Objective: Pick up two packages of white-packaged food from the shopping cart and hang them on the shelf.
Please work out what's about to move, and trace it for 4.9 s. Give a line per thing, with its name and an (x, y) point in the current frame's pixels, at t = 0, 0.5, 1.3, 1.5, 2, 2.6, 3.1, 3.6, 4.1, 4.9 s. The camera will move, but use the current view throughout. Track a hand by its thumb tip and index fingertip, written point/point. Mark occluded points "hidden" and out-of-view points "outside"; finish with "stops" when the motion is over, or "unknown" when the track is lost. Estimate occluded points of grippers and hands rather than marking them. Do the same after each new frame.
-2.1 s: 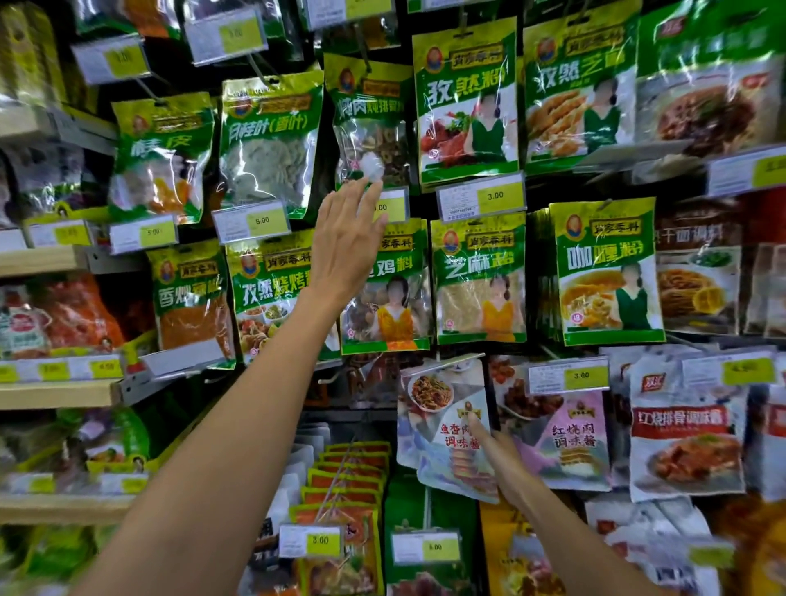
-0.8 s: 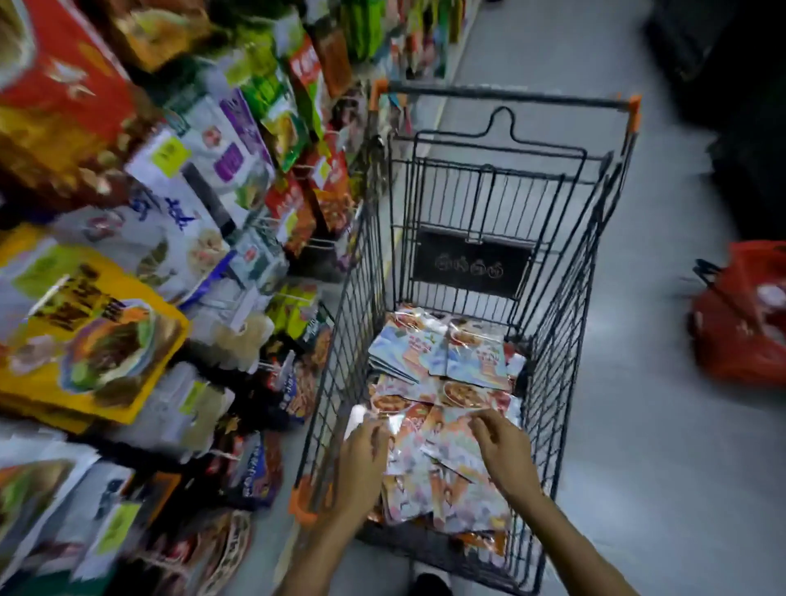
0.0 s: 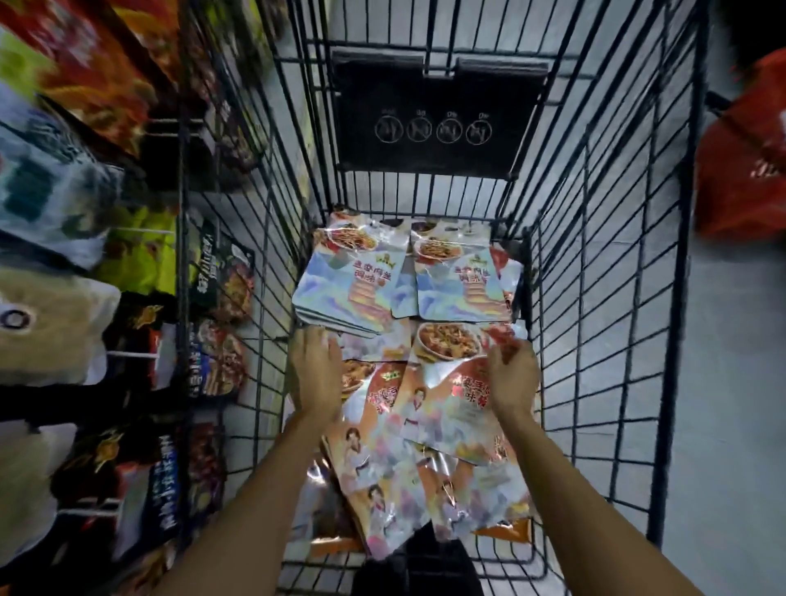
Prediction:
white and blue sauce packet: (352, 273) (362, 273) (376, 282) (378, 284) (359, 278) hidden hidden hidden hidden hidden
left hand: (327, 338)/(321, 336) (344, 270)/(315, 259) (375, 274)/(347, 271) (383, 279)/(361, 282) (366, 271)/(360, 271) unknown
right hand: (497, 346)/(503, 342) (473, 278)/(510, 274) (449, 297)/(460, 298) (456, 284)/(465, 292) (459, 291)/(468, 289) unknown

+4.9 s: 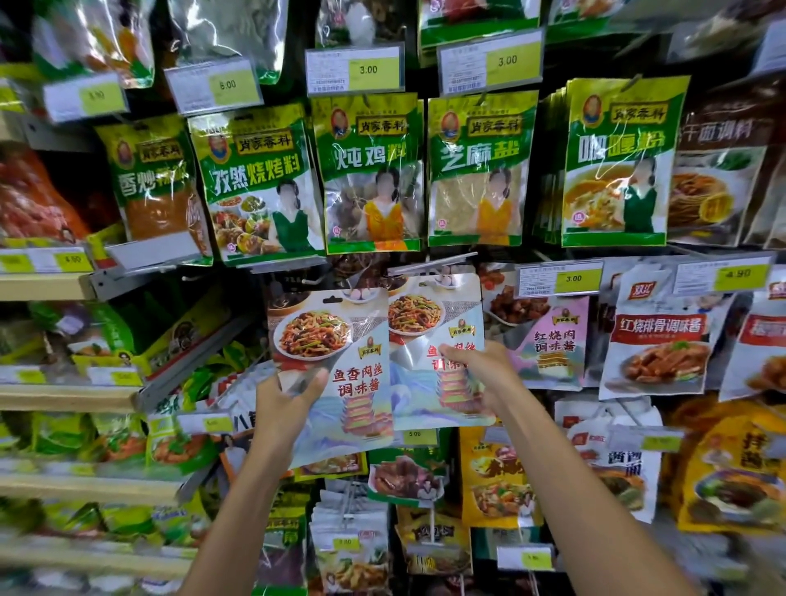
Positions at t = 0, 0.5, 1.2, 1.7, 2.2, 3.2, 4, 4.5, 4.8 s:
white and blue sauce packet: (333, 375) (355, 372) (428, 349) (432, 352) (428, 350) (429, 331) (478, 366) stops
left hand: (326, 372)/(326, 365) (347, 370)/(346, 365) (420, 352)/(418, 350) (405, 329)/(410, 359) (398, 323)/(403, 359) (397, 306)/(405, 337) outside outside outside
right hand: (438, 348)/(446, 348) (452, 319)/(461, 331) (548, 282)/(557, 254) (543, 283)/(558, 252) (545, 283)/(558, 252) (545, 287)/(559, 255) outside outside outside

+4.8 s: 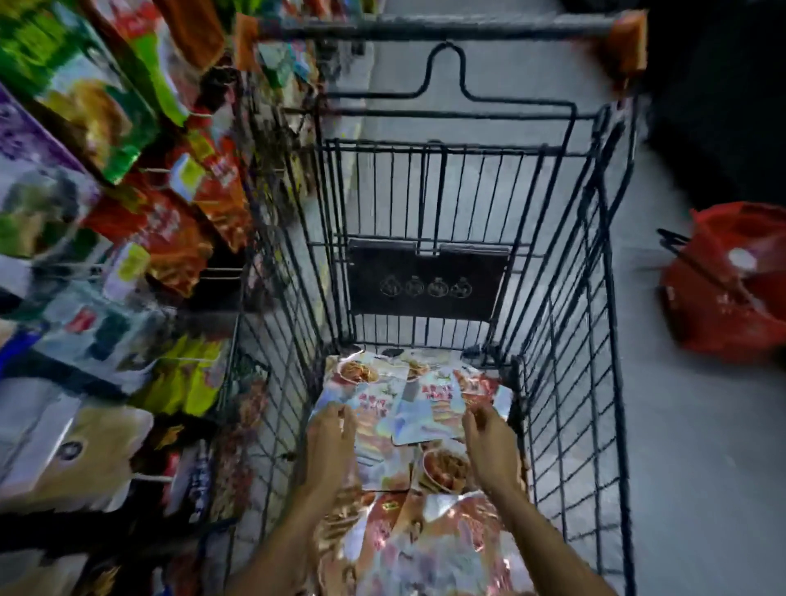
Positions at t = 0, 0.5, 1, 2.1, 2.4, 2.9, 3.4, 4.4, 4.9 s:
white and blue sauce packet: (432, 403) (427, 401) (430, 400) (319, 422) hidden hidden hidden hidden hidden
white and blue sauce packet: (361, 393) (371, 399) (370, 402) outside hidden hidden hidden hidden hidden
left hand: (348, 411)/(349, 418) (360, 401)/(332, 384) (367, 405)/(340, 386) outside unknown
right hand: (468, 412)/(466, 414) (425, 403)/(462, 389) (433, 415)/(439, 411) (338, 422)/(355, 433) unknown

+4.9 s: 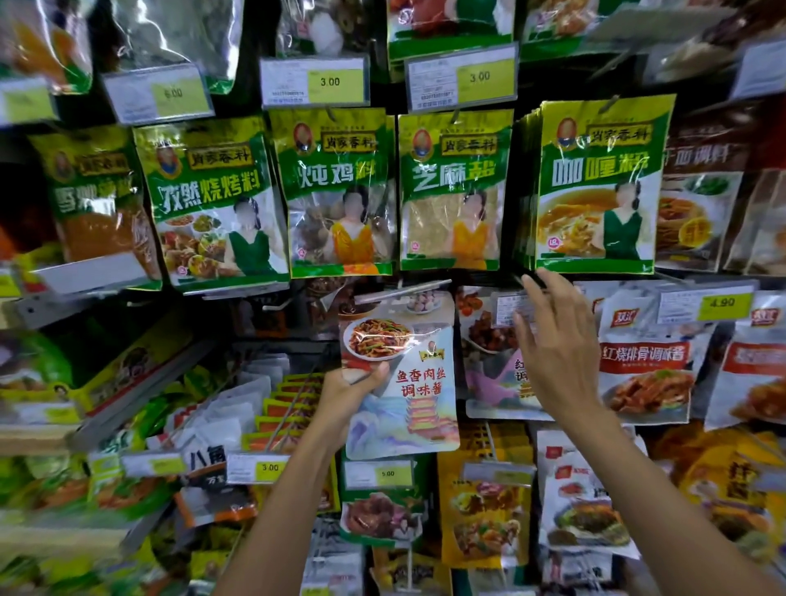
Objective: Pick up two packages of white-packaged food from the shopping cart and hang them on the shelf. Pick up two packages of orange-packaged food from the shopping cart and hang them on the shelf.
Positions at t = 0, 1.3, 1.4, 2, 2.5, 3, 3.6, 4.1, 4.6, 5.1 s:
white and blue sauce packet: (400, 375) (406, 356) stops
left hand: (390, 369)/(390, 380) (390, 375)/(353, 388) (390, 403)/(354, 401) outside outside outside outside outside outside outside
right hand: (522, 307)/(536, 274) (547, 348)/(562, 314) (568, 388)/(583, 355) outside outside outside outside outside outside outside

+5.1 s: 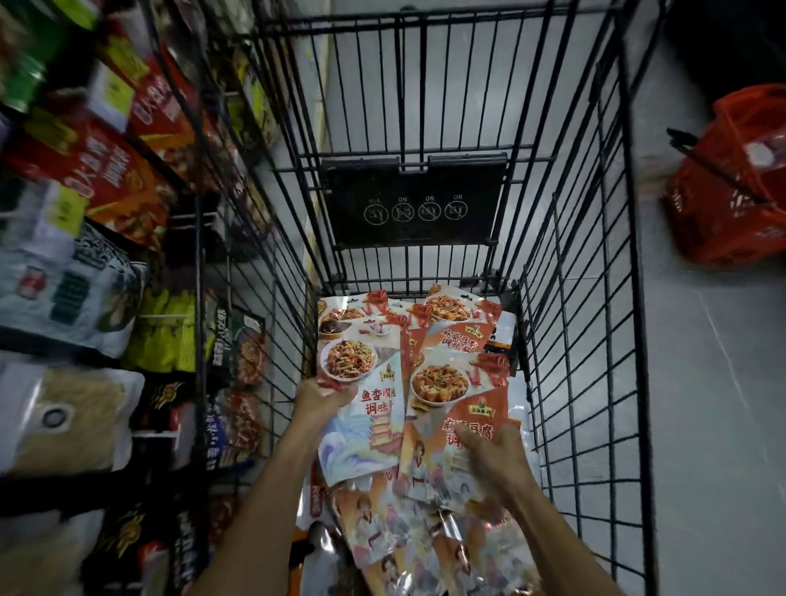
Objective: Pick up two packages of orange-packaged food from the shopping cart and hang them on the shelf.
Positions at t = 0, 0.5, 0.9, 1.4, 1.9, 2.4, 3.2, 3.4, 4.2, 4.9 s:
white and blue sauce packet: (361, 401) outside hidden hidden hidden hidden hidden hidden hidden hidden
orange sauce packet: (452, 424) (282, 549) hidden hidden hidden hidden hidden hidden hidden hidden
left hand: (355, 391)/(345, 385) outside unknown
right hand: (455, 425)/(456, 427) (311, 511)/(334, 478) unknown

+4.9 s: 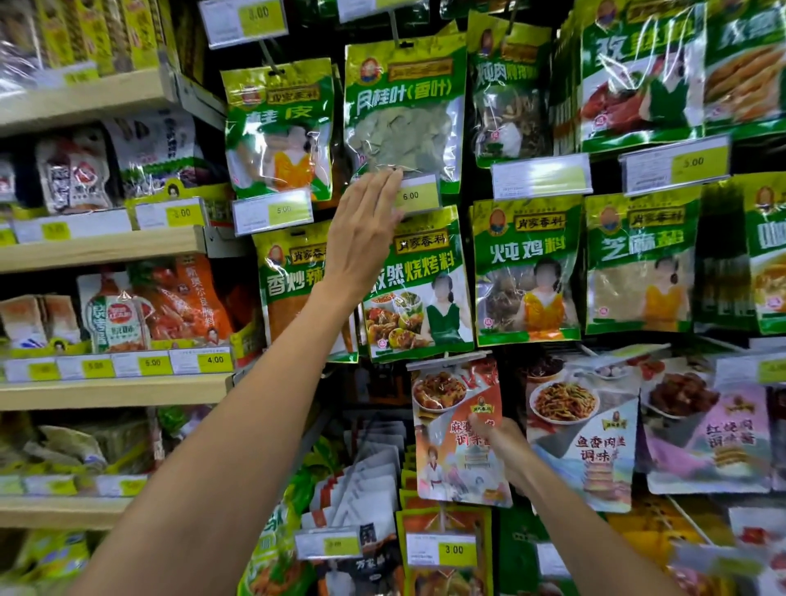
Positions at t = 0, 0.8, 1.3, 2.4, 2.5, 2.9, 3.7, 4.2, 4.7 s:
orange sauce packet: (459, 430) (479, 465) hidden hidden hidden hidden hidden hidden hidden
left hand: (396, 209)/(389, 172) (504, 356)/(503, 341) outside outside outside outside outside outside outside
right hand: (466, 409)/(477, 413) (580, 465)/(566, 456) outside unknown

